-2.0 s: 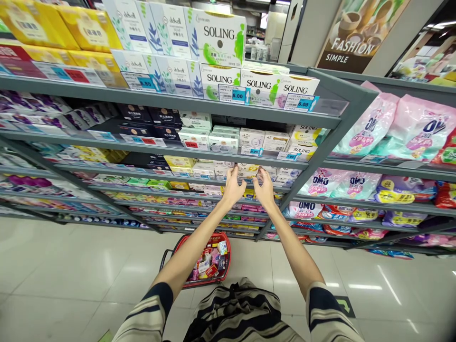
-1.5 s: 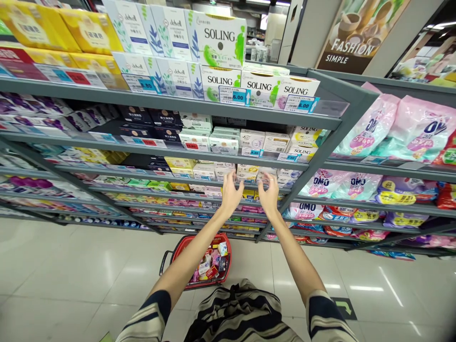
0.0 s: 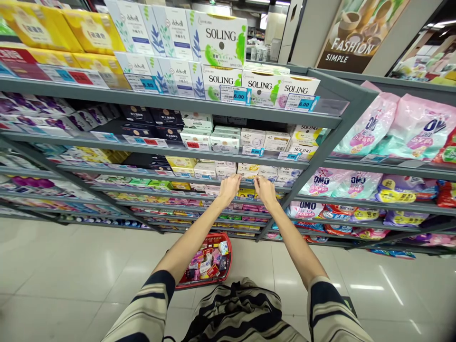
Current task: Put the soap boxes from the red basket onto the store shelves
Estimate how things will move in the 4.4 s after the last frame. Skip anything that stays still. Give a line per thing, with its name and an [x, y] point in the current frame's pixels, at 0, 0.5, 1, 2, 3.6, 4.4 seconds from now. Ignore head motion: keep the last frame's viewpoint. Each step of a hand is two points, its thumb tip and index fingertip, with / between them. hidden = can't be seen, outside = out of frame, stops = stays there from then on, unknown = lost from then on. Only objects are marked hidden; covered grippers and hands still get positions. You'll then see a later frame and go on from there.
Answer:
right hand: [255, 180]/[254, 180] [256, 176]/[258, 173] [257, 176]/[257, 174] [255, 175]/[256, 174] [222, 262]/[223, 258] [221, 252]/[220, 247]

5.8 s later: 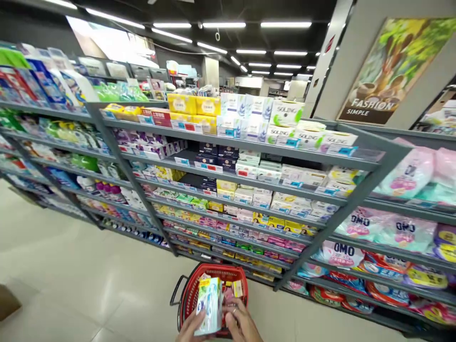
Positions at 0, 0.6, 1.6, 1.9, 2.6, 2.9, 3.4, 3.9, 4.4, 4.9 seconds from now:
white and light-blue soap pack: [209, 305] [242, 341] [147, 289] [140, 305] [163, 305] [180, 313] [157, 311] [147, 321] [141, 325] [133, 317]
right hand: [228, 319]/[221, 309] outside/[258, 310] [136, 298]/[165, 271] [127, 314]/[156, 284] [149, 323]/[179, 294] [170, 329]/[195, 302] [149, 327]/[177, 299] [137, 338]/[166, 306] [129, 336]/[157, 306] [125, 326]/[151, 299]

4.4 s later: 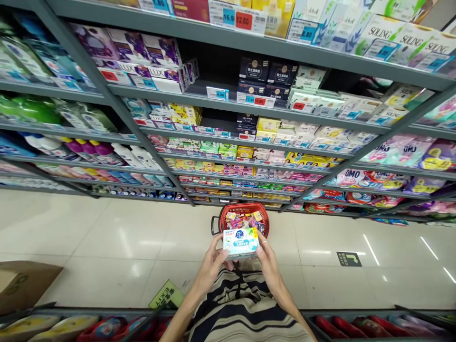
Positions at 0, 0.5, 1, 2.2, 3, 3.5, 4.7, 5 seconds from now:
white and light-blue soap pack: [241, 241] [229, 239] [236, 235] [230, 233] [271, 227] [327, 223] [346, 241] [339, 240]
left hand: [228, 246]/[227, 234] [217, 246]/[216, 235] [221, 241]/[221, 226] [214, 237]/[221, 229] [261, 230]/[254, 223] [328, 228]/[307, 225] [352, 245]/[331, 243] [345, 243]/[323, 241]
right hand: [258, 245]/[255, 228] [245, 242]/[244, 226] [248, 241]/[250, 223] [245, 234]/[245, 218] [289, 231]/[281, 218] [353, 229]/[332, 214] [364, 242]/[346, 234] [358, 242]/[337, 232]

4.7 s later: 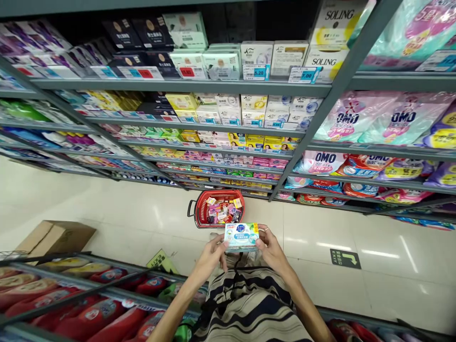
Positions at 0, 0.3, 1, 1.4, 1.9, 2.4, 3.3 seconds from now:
white and light-blue soap pack: [242, 236] [235, 233] [181, 217] [159, 213] [192, 203] [225, 193] [242, 198]
left hand: [231, 240]/[234, 236] [223, 237]/[227, 233] [166, 219]/[181, 213] [144, 216]/[163, 212] [179, 204]/[193, 201] [218, 191]/[222, 193] [239, 198]/[240, 198]
right hand: [256, 239]/[254, 228] [248, 238]/[248, 225] [189, 221]/[200, 210] [166, 217]/[179, 206] [198, 209]/[211, 200] [232, 196]/[237, 189] [245, 201]/[248, 197]

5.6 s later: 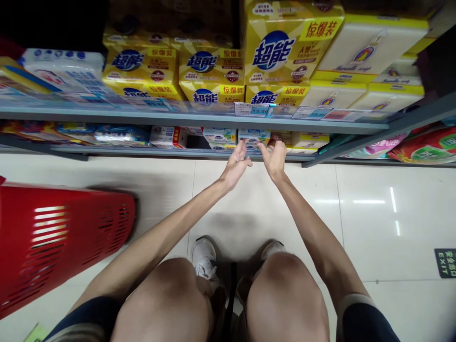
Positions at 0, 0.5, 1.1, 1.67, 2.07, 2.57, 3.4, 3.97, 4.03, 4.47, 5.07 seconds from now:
left hand: [251, 165]/[241, 136] [235, 160]/[237, 155] [216, 152]/[217, 149] stops

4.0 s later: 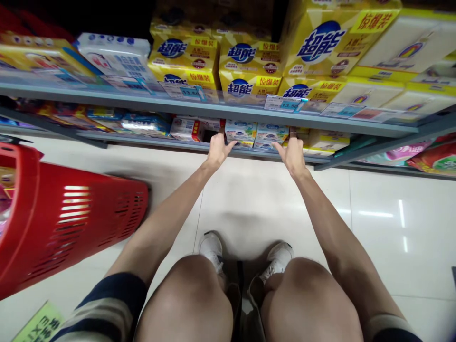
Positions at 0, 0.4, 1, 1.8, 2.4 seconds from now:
left hand: [237, 142]/[229, 132] [244, 144]/[239, 123] [248, 143]/[258, 124] [258, 145]/[264, 126] [257, 142]/[266, 126]
right hand: [274, 143]/[286, 128] [272, 145]/[285, 128] [268, 143]/[268, 126] [276, 146]/[291, 132] [278, 144]/[286, 134]

